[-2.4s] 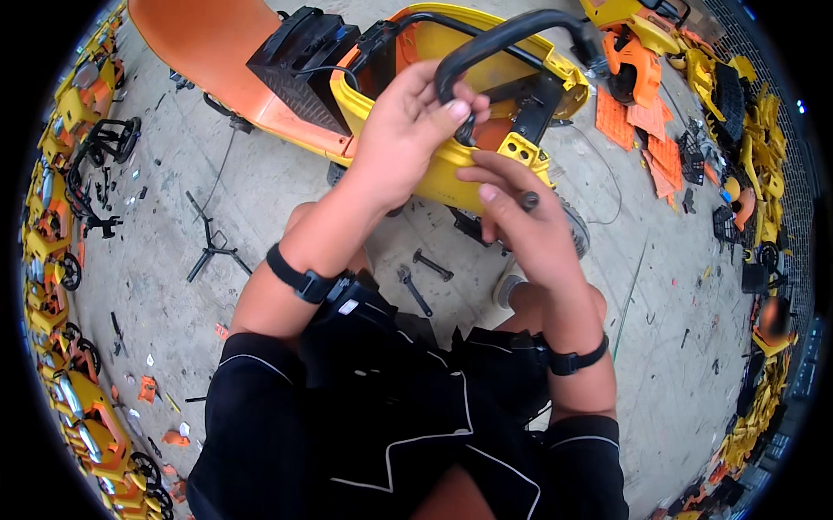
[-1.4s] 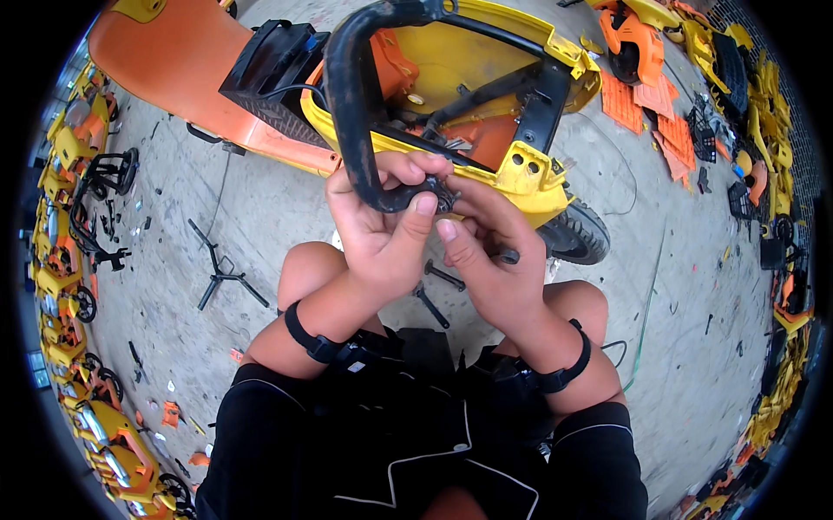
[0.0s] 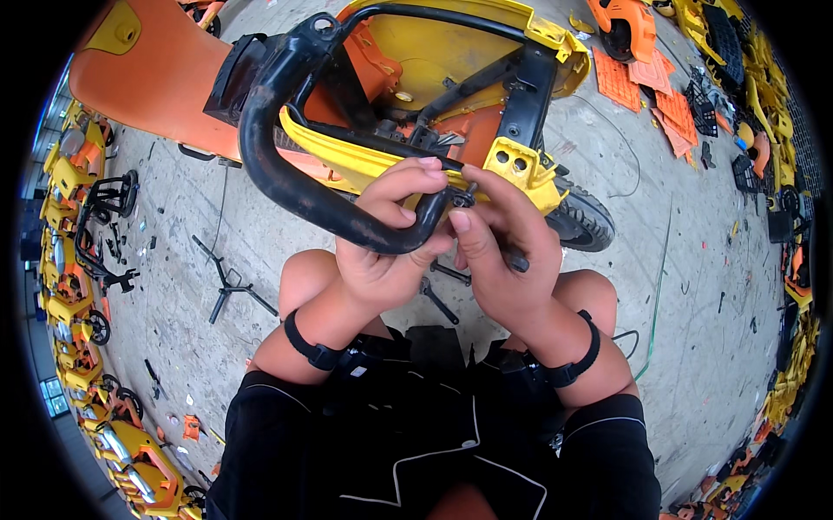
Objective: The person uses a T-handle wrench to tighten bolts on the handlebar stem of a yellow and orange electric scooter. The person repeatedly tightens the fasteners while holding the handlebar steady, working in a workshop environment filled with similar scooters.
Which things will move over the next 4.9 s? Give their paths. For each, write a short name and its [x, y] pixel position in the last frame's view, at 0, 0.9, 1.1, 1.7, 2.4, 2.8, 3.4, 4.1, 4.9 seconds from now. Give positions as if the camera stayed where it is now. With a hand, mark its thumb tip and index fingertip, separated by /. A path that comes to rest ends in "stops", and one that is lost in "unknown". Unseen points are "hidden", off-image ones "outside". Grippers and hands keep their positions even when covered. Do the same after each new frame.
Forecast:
small dark bolt: [462, 200] [468, 203] [461, 208] [458, 211] [455, 211] [455, 210] [451, 212] [448, 213] [458, 214]
right hand: [447, 223]/[463, 173] [461, 221]/[464, 173] [456, 227]/[462, 177] [449, 232]/[455, 178] [447, 234]/[453, 179] [449, 233]/[465, 175] [447, 236]/[456, 211] [446, 236]/[454, 213] [449, 240]/[466, 210]

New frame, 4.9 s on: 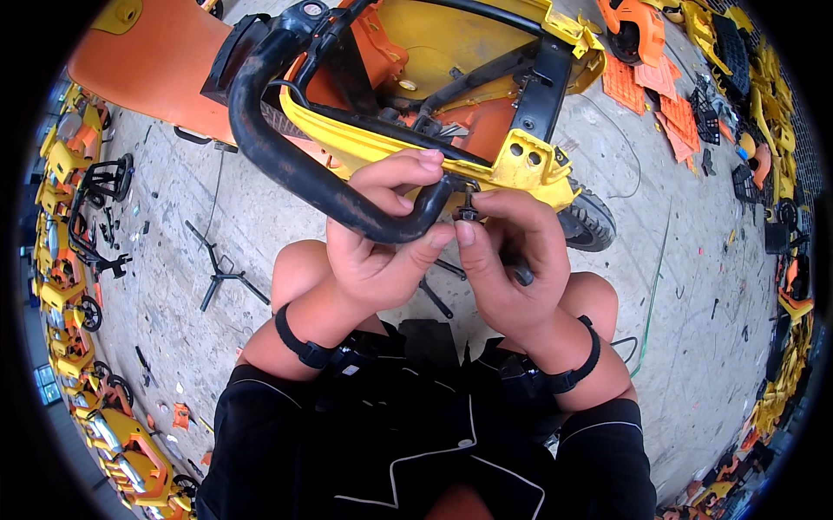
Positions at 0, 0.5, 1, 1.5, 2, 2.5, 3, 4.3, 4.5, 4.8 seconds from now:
black curved metal grab handle: [254, 138] [254, 134] [259, 130] [273, 124] [453, 285] [455, 287] [472, 253] [459, 244] stops
dark L-shaped socket wrench: [519, 270] [518, 266] [515, 271] [525, 288] [637, 235] [626, 195] [602, 208] [581, 175] [574, 164] [569, 155]
small dark bolt: [467, 208] [467, 205] [468, 210] [486, 233] [682, 183] hidden hidden hidden hidden [591, 106]
left hand: [451, 237]/[404, 210] [450, 233]/[406, 207] [447, 232]/[401, 204] [432, 224]/[391, 200] [413, 278]/[417, 261] [445, 289]/[437, 278] [451, 257]/[452, 249] [443, 263]/[448, 249] [442, 266]/[466, 251] [536, 372]/[557, 361]
right hand: [456, 235]/[476, 204] [455, 230]/[472, 201] [456, 235]/[474, 207] [477, 257]/[503, 224] [693, 211]/[687, 178] [668, 156]/[664, 147] [641, 154]/[628, 143] [621, 116]/[611, 119] [610, 109]/[600, 112] [601, 103]/[594, 101]

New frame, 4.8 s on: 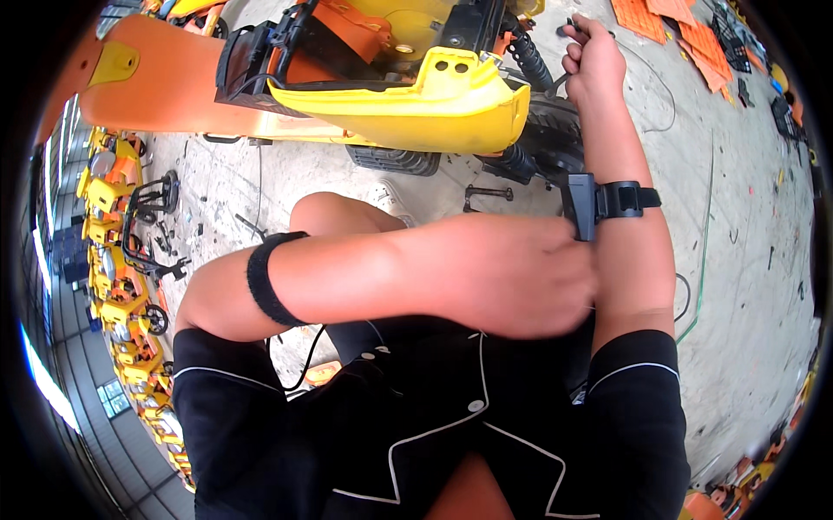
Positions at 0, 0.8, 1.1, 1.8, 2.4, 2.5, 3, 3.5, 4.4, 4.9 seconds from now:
dark L-shaped socket wrench: [564, 78] hidden hidden [573, 82] [571, 77] [566, 85] hidden hidden [575, 84] [646, 74]
small dark bolt: [571, 23] hidden hidden hidden hidden hidden hidden hidden [574, 21] [611, 17]
left hand: [534, 301]/[556, 289] [551, 472]/[579, 477] [571, 427]/[601, 450] [534, 223]/[574, 210] [544, 424]/[577, 413] [539, 442]/[570, 433] [511, 436]/[542, 429] [548, 437]/[575, 432] [514, 196]/[538, 179] [491, 202]/[501, 188]
right hand: [578, 18]/[574, 18] [593, 13]/[585, 22] [599, 17]/[590, 25] [596, 23]/[586, 19] [589, 14]/[584, 20] [588, 14]/[584, 17] [577, 10]/[572, 13] [575, 11]/[569, 17] [584, 23]/[578, 21] [638, 34]/[622, 18]

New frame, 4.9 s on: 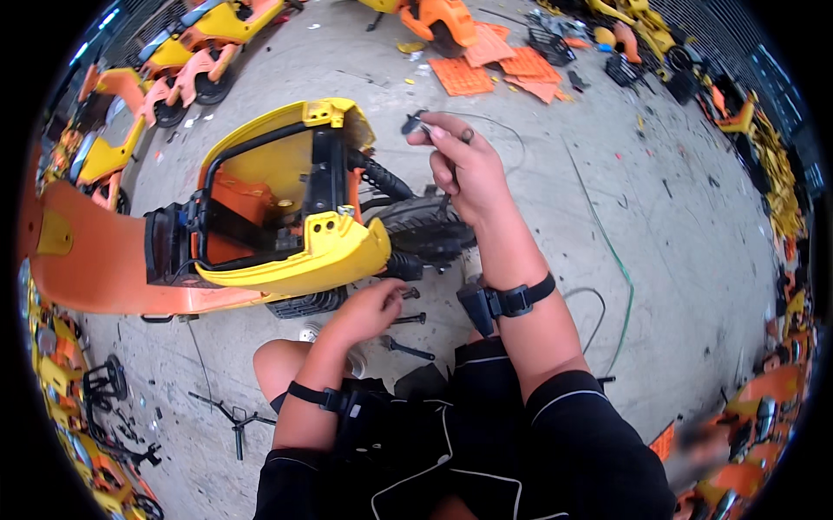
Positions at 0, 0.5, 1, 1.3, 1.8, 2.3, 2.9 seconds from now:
dark L-shaped socket wrench: [458, 153] [587, 311] [561, 346] [575, 333] [584, 266] [486, 303] [392, 185]
left hand: [396, 306]/[399, 291] [395, 321]/[398, 304] [384, 328]/[387, 313] [389, 320]/[392, 304] [388, 326]/[389, 310] [391, 319]/[392, 300] [393, 320]/[392, 305]
right hand: [440, 128]/[428, 118] [596, 273]/[592, 274] [564, 317]/[560, 319] [575, 296]/[572, 303] [574, 242]/[568, 240] [469, 293]/[456, 277] [376, 196]/[386, 195]

